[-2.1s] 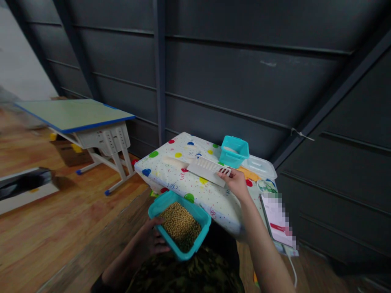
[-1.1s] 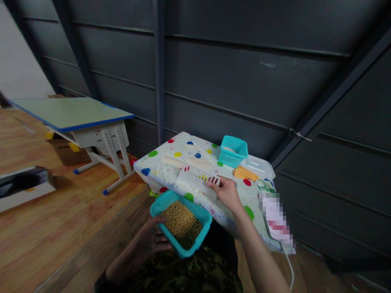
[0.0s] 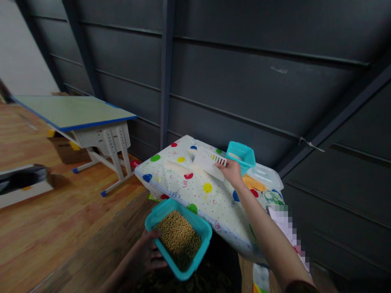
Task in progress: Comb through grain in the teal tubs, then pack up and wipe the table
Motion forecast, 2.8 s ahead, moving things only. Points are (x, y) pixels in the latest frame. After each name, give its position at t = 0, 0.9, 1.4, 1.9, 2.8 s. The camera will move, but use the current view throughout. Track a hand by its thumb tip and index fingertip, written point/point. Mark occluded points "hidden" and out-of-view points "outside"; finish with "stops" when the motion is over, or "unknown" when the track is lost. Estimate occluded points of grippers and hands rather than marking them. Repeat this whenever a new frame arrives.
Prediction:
white slotted plastic scraper: (210, 162) (207, 166) (207, 172) (209, 175) (204, 176)
teal tub of soybeans: (178, 237) (175, 233) (173, 230) stops
left hand: (162, 230)/(160, 229) (158, 228)/(158, 225) (156, 228)/(156, 226) (156, 228)/(156, 228) (155, 226)/(154, 225)
right hand: (216, 164)/(217, 165) (213, 165)/(215, 167) (213, 171)/(216, 173) (215, 174)/(219, 176) (210, 177)/(214, 179)

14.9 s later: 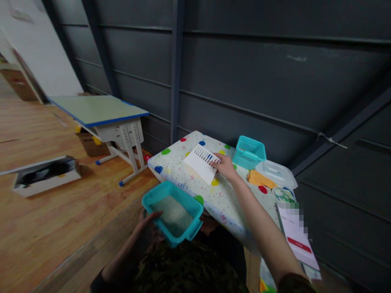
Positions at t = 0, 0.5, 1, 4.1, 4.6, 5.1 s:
white slotted plastic scraper: (202, 163) (200, 163) (198, 165) (212, 182) (209, 193) (206, 186)
right hand: (211, 164)/(207, 157) (208, 164)/(206, 154) (206, 166)/(204, 156) (223, 179)/(224, 170) (221, 192)/(222, 183) (220, 185)/(219, 176)

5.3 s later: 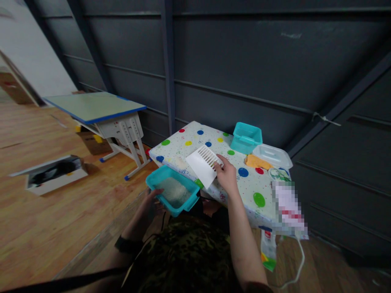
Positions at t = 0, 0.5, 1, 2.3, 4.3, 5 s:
white slotted plastic scraper: (204, 165) (200, 169) (194, 158) (196, 156) (204, 152) (200, 154)
right hand: (215, 162)/(214, 155) (212, 164)/(211, 157) (204, 154)/(201, 148) (203, 152)/(203, 147) (213, 150)/(212, 143) (208, 150)/(207, 144)

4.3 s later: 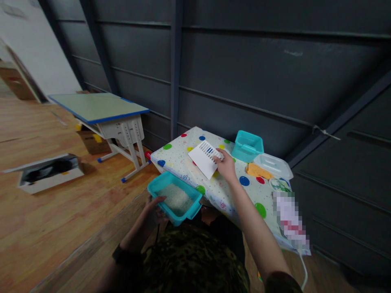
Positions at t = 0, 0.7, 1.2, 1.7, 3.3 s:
white slotted plastic scraper: (206, 159) (202, 160) (215, 171) (215, 181) (208, 166)
right hand: (215, 157)/(214, 149) (210, 157)/(209, 151) (224, 169)/(224, 162) (226, 177)/(226, 171) (217, 164)/(218, 158)

